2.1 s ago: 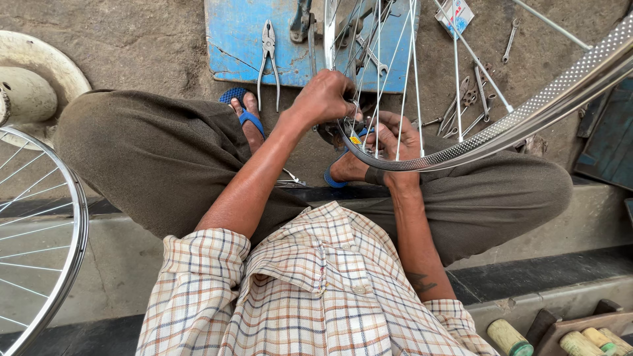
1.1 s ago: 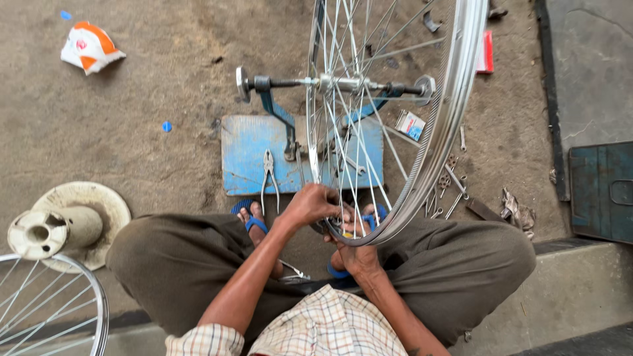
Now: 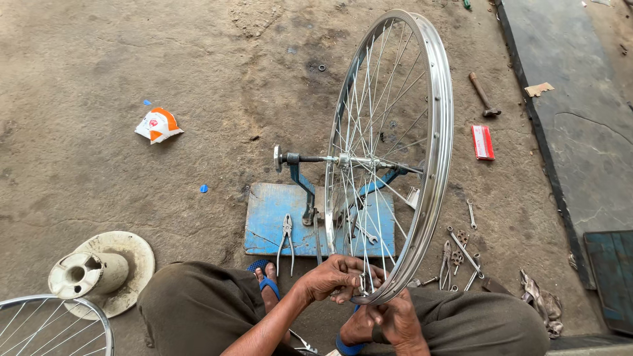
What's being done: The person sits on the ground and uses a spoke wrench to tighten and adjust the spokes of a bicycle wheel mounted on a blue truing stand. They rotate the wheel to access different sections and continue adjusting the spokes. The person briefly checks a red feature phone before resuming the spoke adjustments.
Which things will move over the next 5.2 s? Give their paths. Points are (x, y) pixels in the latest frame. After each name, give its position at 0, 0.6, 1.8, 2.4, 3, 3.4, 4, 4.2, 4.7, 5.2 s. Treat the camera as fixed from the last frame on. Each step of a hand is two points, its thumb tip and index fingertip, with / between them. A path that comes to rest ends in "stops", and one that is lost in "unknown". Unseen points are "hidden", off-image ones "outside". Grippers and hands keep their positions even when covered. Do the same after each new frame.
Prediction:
silver spoked bicycle wheel: (381, 160) (385, 155) (371, 162) (368, 189) (300, 216) (283, 214) (283, 215) (284, 215) (341, 221) (386, 172)
round metal spoke wrench: (364, 284) hidden hidden (372, 238) (393, 228) (383, 227) (368, 236) (345, 250) (348, 256) (352, 263)
left hand: (357, 280)/(373, 273) (363, 267)/(348, 261) (366, 249)/(347, 242) (340, 249)/(331, 225) (336, 247)/(327, 226) (341, 243)/(330, 224) (345, 248)/(333, 229) (347, 248)/(335, 231) (337, 251)/(331, 246) (348, 267)/(352, 257)
right hand: (380, 291)/(367, 276) (352, 272)/(351, 251) (345, 256)/(345, 246) (379, 240)/(382, 240) (398, 228)/(400, 221) (387, 227)/(389, 221) (371, 237)/(373, 229) (346, 252)/(348, 242) (338, 257)/(340, 253) (363, 260)/(359, 255)

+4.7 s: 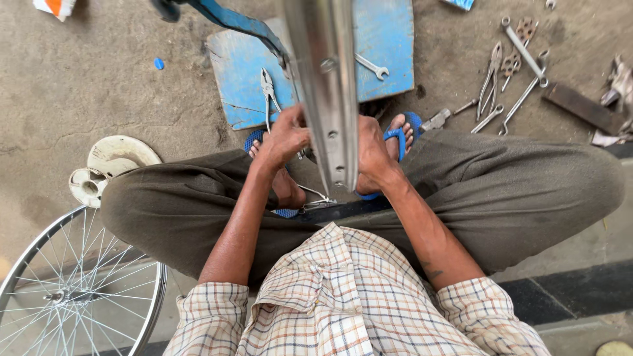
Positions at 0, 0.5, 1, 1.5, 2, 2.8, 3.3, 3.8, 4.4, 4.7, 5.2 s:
silver spoked bicycle wheel: (321, 79) outside outside outside outside (431, 17) (421, 38) (417, 37) (423, 28) (433, 27) (438, 19)
round metal spoke wrench: (340, 129) (344, 140) (356, 150) (358, 133) (360, 117) (353, 129) (341, 140) (348, 141) (357, 133) (357, 131) (363, 118)
left hand: (325, 126)/(321, 115) (339, 148)/(349, 126) (348, 142)/(334, 138) (354, 137)/(343, 124) (335, 99)/(334, 80) (362, 104)/(351, 79) (363, 101)/(343, 84) (351, 131)/(358, 114) (364, 128)/(347, 124) (364, 125)/(347, 123) (365, 115)/(348, 123)
right hand: (326, 134)/(330, 126) (354, 138)/(350, 128) (371, 173)/(354, 147) (351, 158)/(351, 128) (363, 113)/(361, 103) (357, 128)/(362, 113) (338, 143)/(344, 130) (348, 140)/(349, 126) (355, 143)/(353, 125) (352, 141)/(352, 121) (361, 129)/(354, 120)

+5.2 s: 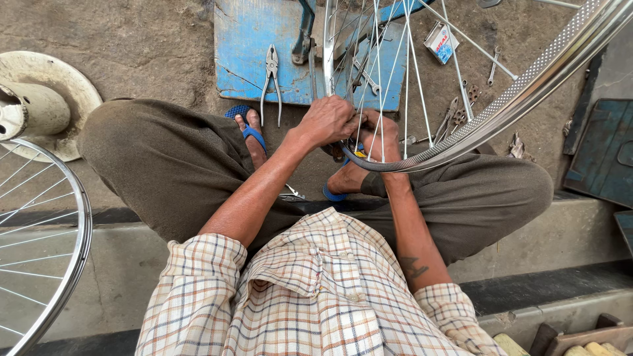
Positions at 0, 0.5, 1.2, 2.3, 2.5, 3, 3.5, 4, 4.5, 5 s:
silver spoked bicycle wheel: (443, 59) (443, 68) (443, 80) (422, 65) (431, 69) (457, 82) (459, 79) (458, 75) (431, 63) (423, 54)
left hand: (359, 118)/(339, 122) (356, 81)/(341, 70) (367, 110)/(357, 69) (318, 100)/(322, 122) (319, 99)/(325, 124) (316, 99)/(327, 123) (316, 98)/(327, 122) (318, 98)/(323, 110) (317, 107)/(315, 101) (324, 111)/(316, 102)
right hand: (355, 129)/(352, 119) (352, 122)/(351, 111) (353, 111)/(348, 116) (525, 123)/(517, 95) (455, 159)/(456, 136) (354, 181)/(353, 174) (353, 182)/(355, 175) (355, 180)/(357, 172) (489, 133)/(481, 124) (419, 147)/(418, 135)

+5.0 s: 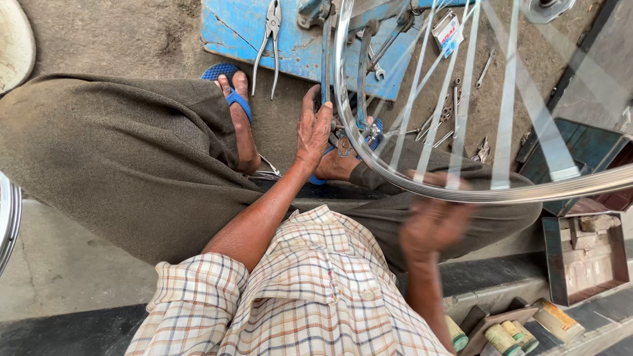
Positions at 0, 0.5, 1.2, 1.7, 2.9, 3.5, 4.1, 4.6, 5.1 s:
silver spoked bicycle wheel: (480, 89) (488, 75) (491, 72) (490, 72) (494, 69) (494, 67) (493, 67) (494, 67) (485, 77)
left hand: (329, 104)/(317, 87) (337, 108)/(316, 86) (343, 118)/(323, 88) (343, 119)/(324, 86) (345, 121)/(324, 84) (345, 120)/(324, 84) (345, 121)/(324, 83) (345, 126)/(325, 83) (342, 125)/(322, 82)
right hand: (450, 189)/(449, 174) (357, 171)/(361, 161) (360, 168)/(363, 159) (361, 168)/(365, 158) (362, 167)/(366, 157) (361, 166)/(365, 157) (361, 166)/(364, 157) (367, 168)/(372, 157) (532, 170)/(510, 154)

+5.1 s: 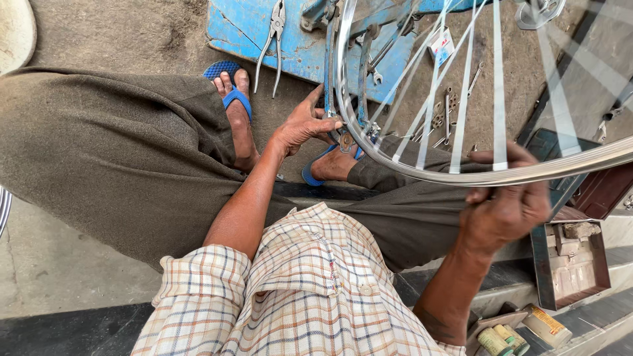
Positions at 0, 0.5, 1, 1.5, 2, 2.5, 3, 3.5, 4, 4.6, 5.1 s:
silver spoked bicycle wheel: (480, 79) (478, 78) (481, 81) (481, 85) (477, 94) (474, 95) (475, 91) (477, 88) stops
right hand: (524, 167)/(503, 152) outside/(593, 155) (364, 168)/(367, 157) (379, 159)/(386, 140) (371, 160)/(383, 139) (367, 159)/(376, 142) (359, 147)/(362, 132) (450, 196)/(472, 180) (473, 179)/(470, 169) (385, 167)/(388, 152) (385, 168)/(385, 154)

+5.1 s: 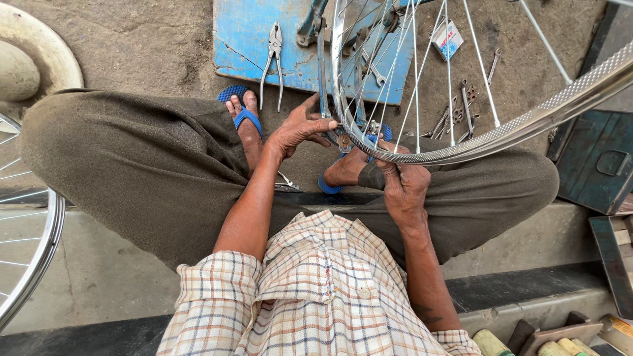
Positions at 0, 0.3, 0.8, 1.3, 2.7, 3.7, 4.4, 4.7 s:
round metal spoke wrench: hidden hidden hidden (389, 155) (386, 109) (374, 125) (364, 128) (364, 125)
left hand: (334, 126)/(317, 94) (331, 125)/(312, 94) (344, 66)/(337, 49) (390, 101)/(373, 69) (380, 70)/(380, 77) (376, 112)/(380, 102) (365, 123)/(361, 116) (360, 125)/(351, 117)
right hand: (377, 158)/(376, 145) (388, 161)/(390, 147) (386, 163)/(388, 147) (395, 157)/(397, 144) (400, 114)/(403, 101) (374, 132)/(380, 116) (372, 130)/(378, 113) (374, 134)/(376, 118)

